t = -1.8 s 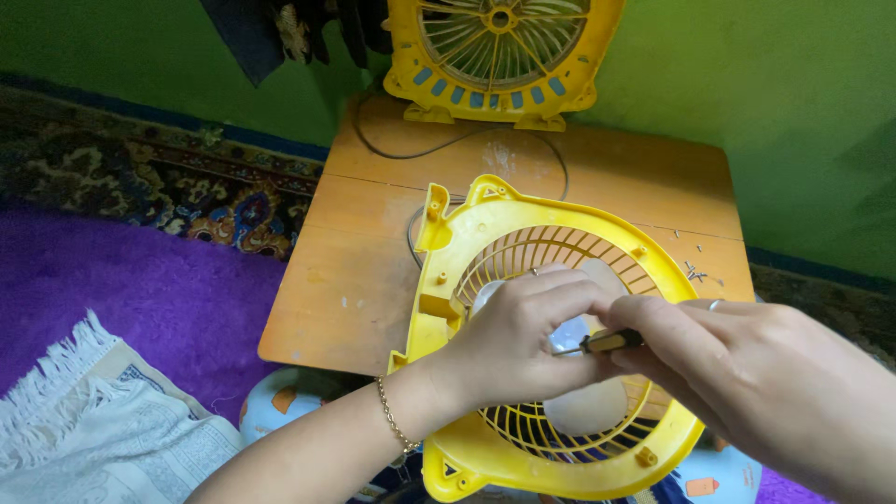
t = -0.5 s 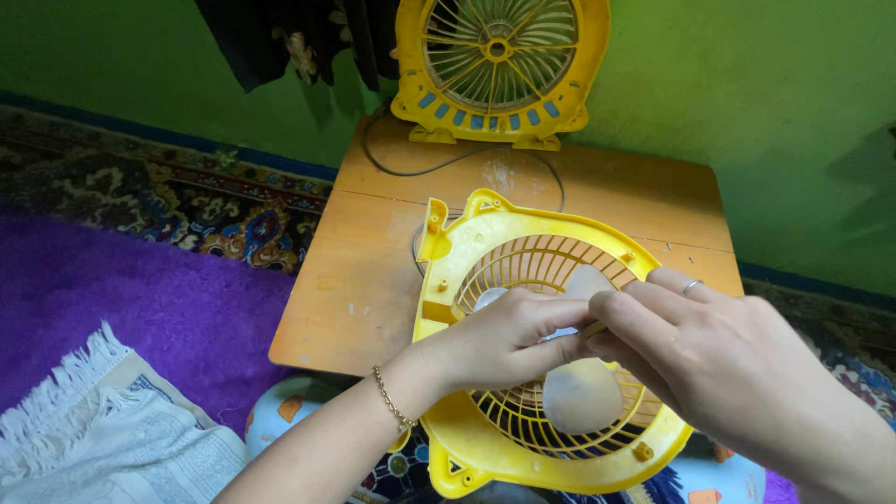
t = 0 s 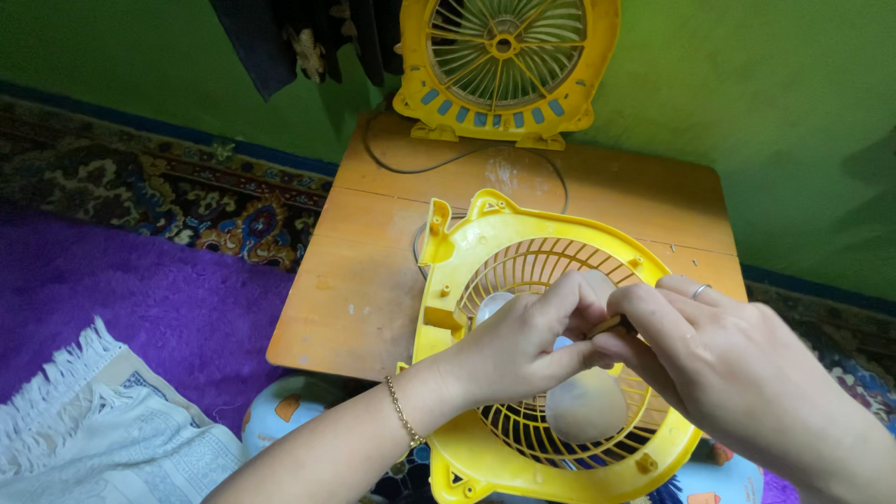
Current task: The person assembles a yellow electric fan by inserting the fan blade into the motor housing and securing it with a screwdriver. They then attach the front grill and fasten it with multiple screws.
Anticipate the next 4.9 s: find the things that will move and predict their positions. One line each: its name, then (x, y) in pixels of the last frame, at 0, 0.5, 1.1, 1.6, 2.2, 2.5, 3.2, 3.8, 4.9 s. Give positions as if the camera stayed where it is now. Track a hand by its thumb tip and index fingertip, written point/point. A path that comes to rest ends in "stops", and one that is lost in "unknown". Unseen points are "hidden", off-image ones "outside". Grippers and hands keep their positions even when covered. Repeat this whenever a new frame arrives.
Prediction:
screwdriver with black and yellow handle: (602, 328) (602, 331) (616, 332) (601, 353) (578, 388) (573, 376) (588, 360) (585, 365) (598, 349)
left hand: (613, 352)/(600, 318) (605, 350)/(594, 332) (595, 360)/(625, 335) (612, 374)/(633, 356) (610, 425)/(597, 417) (606, 420)/(609, 415) (621, 396)/(621, 372) (614, 400)/(626, 385) (602, 364)/(634, 350)
right hand: (610, 355)/(631, 326) (617, 352)/(639, 329) (587, 342)/(646, 346) (659, 397)/(623, 342) (622, 423)/(626, 389) (604, 405)/(626, 374) (631, 387)/(637, 357) (622, 394)/(632, 364) (633, 375)/(647, 350)

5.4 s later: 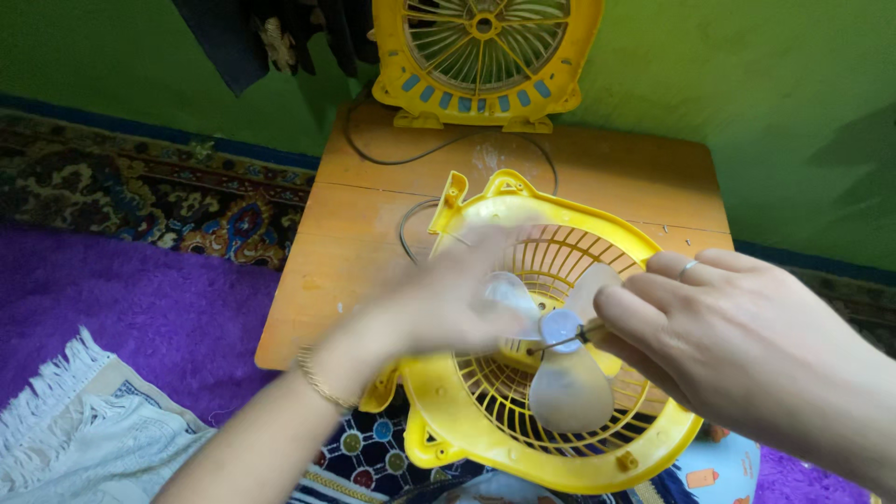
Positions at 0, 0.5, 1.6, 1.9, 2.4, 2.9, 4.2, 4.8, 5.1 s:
yellow fan housing with blade: (549, 337) (541, 331) (527, 312) (532, 313) (531, 312) (527, 313) (541, 321) (534, 307) (544, 315)
screwdriver with black and yellow handle: (588, 335) (587, 333) (696, 393) (645, 378) (620, 358) (578, 314) (585, 292) (558, 311) (565, 309)
left hand: (518, 323)/(529, 236) (443, 290)/(438, 204) (428, 348)/(377, 277) (426, 347)/(374, 280) (425, 344)/(375, 273) (424, 331)/(374, 255) (559, 327)/(571, 317) (425, 261)/(414, 210) (426, 303)/(455, 262)
right hand: (622, 348)/(635, 318) (599, 356)/(636, 333) (727, 427)/(711, 397) (680, 403)/(679, 373) (659, 400)/(634, 355) (617, 337)/(623, 318) (585, 346)/(554, 345) (591, 249)/(577, 280) (624, 228)/(604, 252)

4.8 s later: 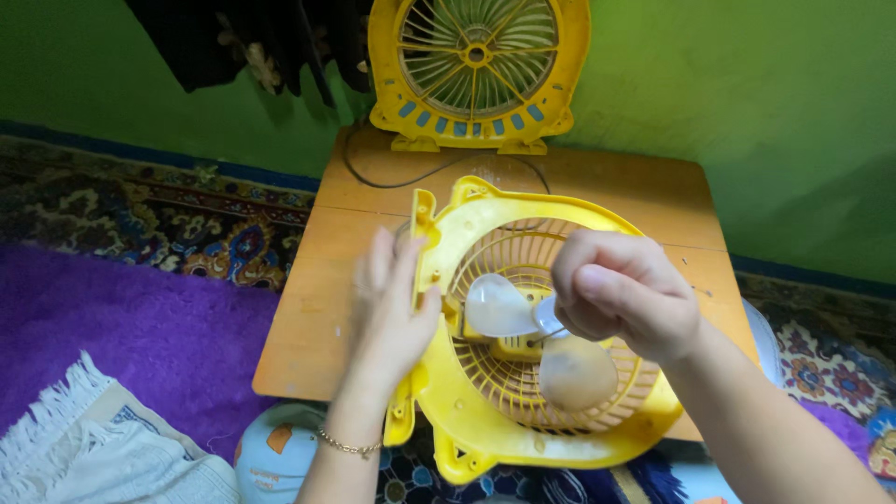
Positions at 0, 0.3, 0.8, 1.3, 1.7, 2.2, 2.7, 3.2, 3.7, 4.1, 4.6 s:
screwdriver with black and yellow handle: (563, 332) (570, 330) (662, 339) (763, 349) (629, 308) (612, 300) (613, 299) (578, 279) (579, 260) (574, 271) (582, 277)
left hand: (431, 283)/(420, 233) (432, 324)/(459, 283) (430, 330)/(451, 286) (431, 352)/(450, 319) (429, 356)/(450, 322) (429, 355)/(450, 321) (430, 356)/(449, 321) (430, 350)/(449, 312) stops
right hand: (593, 272)/(580, 302) (624, 252)/(606, 274) (612, 257)/(593, 277) (863, 324)/(835, 318) (744, 277)/(715, 288) (706, 266)/(680, 281) (697, 252)/(674, 275) (590, 258)/(575, 242) (593, 263)/(595, 237) (578, 260)/(601, 246) (575, 291)/(611, 272)

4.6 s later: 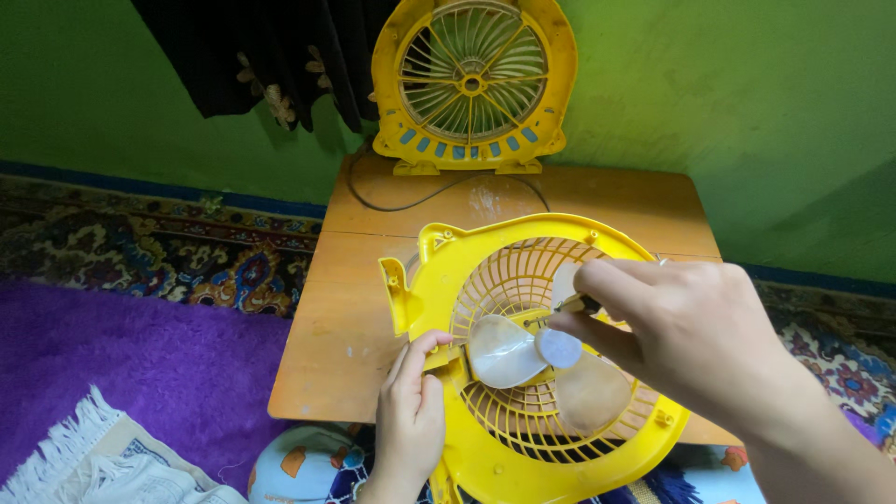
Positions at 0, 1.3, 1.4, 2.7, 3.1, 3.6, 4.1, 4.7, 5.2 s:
screwdriver with black and yellow handle: (571, 305) (556, 265) (554, 260) (540, 240) (548, 231) (540, 232) (539, 238) (570, 259) (563, 249)
left hand: (425, 378)/(442, 340) (436, 358)/(438, 308) (441, 354)/(439, 303) (539, 249)/(555, 233) (558, 256)/(548, 235) (535, 244)/(551, 239) (554, 261)/(543, 222) (558, 258)/(552, 241) (561, 272)/(554, 239)
right hand: (565, 319)/(599, 300) (542, 240)/(567, 242) (540, 230)/(558, 229) (558, 226)/(542, 201) (543, 229)/(556, 204) (563, 217)/(539, 192) (547, 226)/(541, 194) (543, 220)/(559, 214) (528, 237)/(533, 220)

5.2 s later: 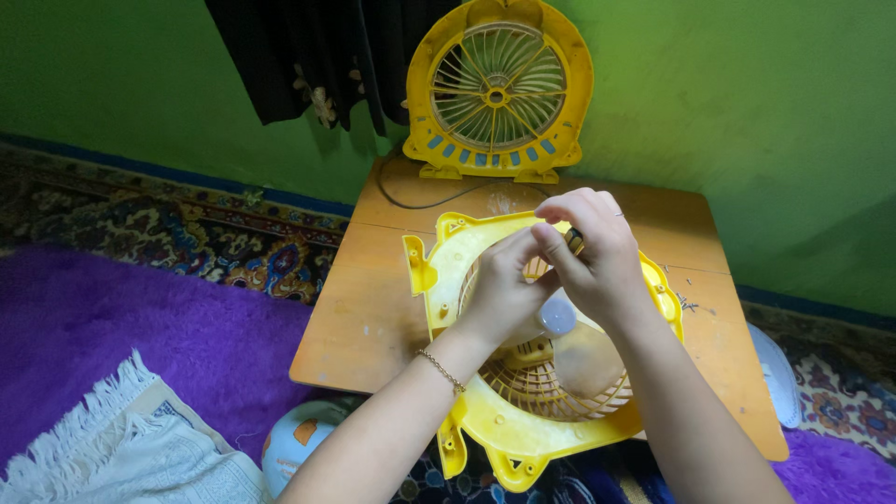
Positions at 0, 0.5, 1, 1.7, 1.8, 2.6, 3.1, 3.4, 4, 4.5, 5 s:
screwdriver with black and yellow handle: (568, 246) (553, 241) (555, 244) (559, 244) (560, 239) (561, 244) (553, 237) (559, 237) stops
left hand: (566, 269)/(561, 239) (551, 255)/(566, 257) (566, 260)/(552, 235) (555, 255)/(571, 251) (559, 261)/(568, 247) (550, 254)/(573, 245) (566, 254)/(561, 230) (565, 258)/(565, 248) (571, 265)/(558, 238) (568, 253)/(573, 249) (567, 253)/(572, 245)
right hand: (536, 232)/(542, 217) (569, 232)/(548, 210) (556, 234)/(559, 211) (579, 230)/(560, 213) (578, 226)/(562, 208) (578, 230)/(557, 211) (556, 219)/(569, 207) (563, 238)/(554, 213) (542, 242)/(588, 237) (551, 243)/(552, 213) (565, 232)/(579, 218)

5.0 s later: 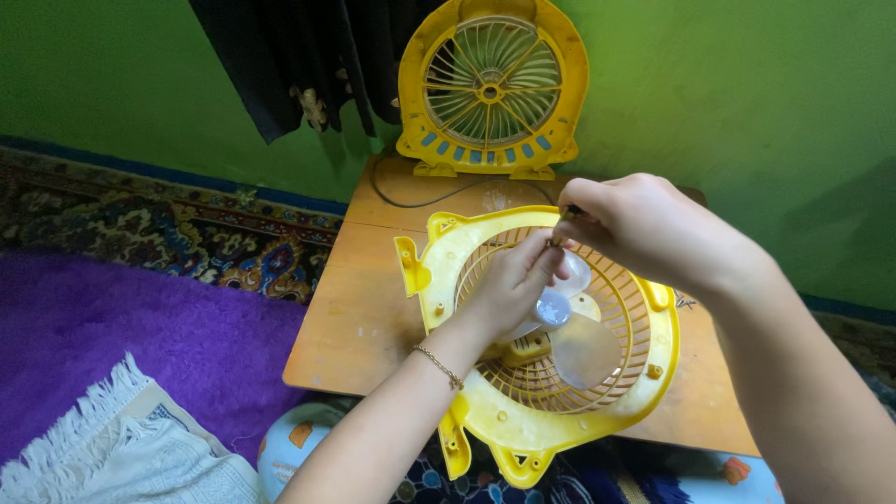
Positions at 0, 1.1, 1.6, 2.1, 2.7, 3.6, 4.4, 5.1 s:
screwdriver with black and yellow handle: (559, 232) (576, 272) (553, 260) (547, 244) (550, 247) (549, 242) (549, 247) (562, 249)
left hand: (562, 254)/(568, 246) (574, 289)/(582, 269) (572, 275)/(562, 242) (556, 260)/(559, 247) (565, 257)/(549, 234) (563, 253)/(556, 241) (568, 257)/(545, 243) (561, 265)/(567, 242)
right hand: (559, 234)/(573, 219) (589, 282)/(593, 260) (542, 251)/(590, 245) (560, 251)/(549, 221) (543, 238)/(584, 232) (560, 241)/(565, 227) (542, 229)/(586, 229) (578, 254)/(580, 227)

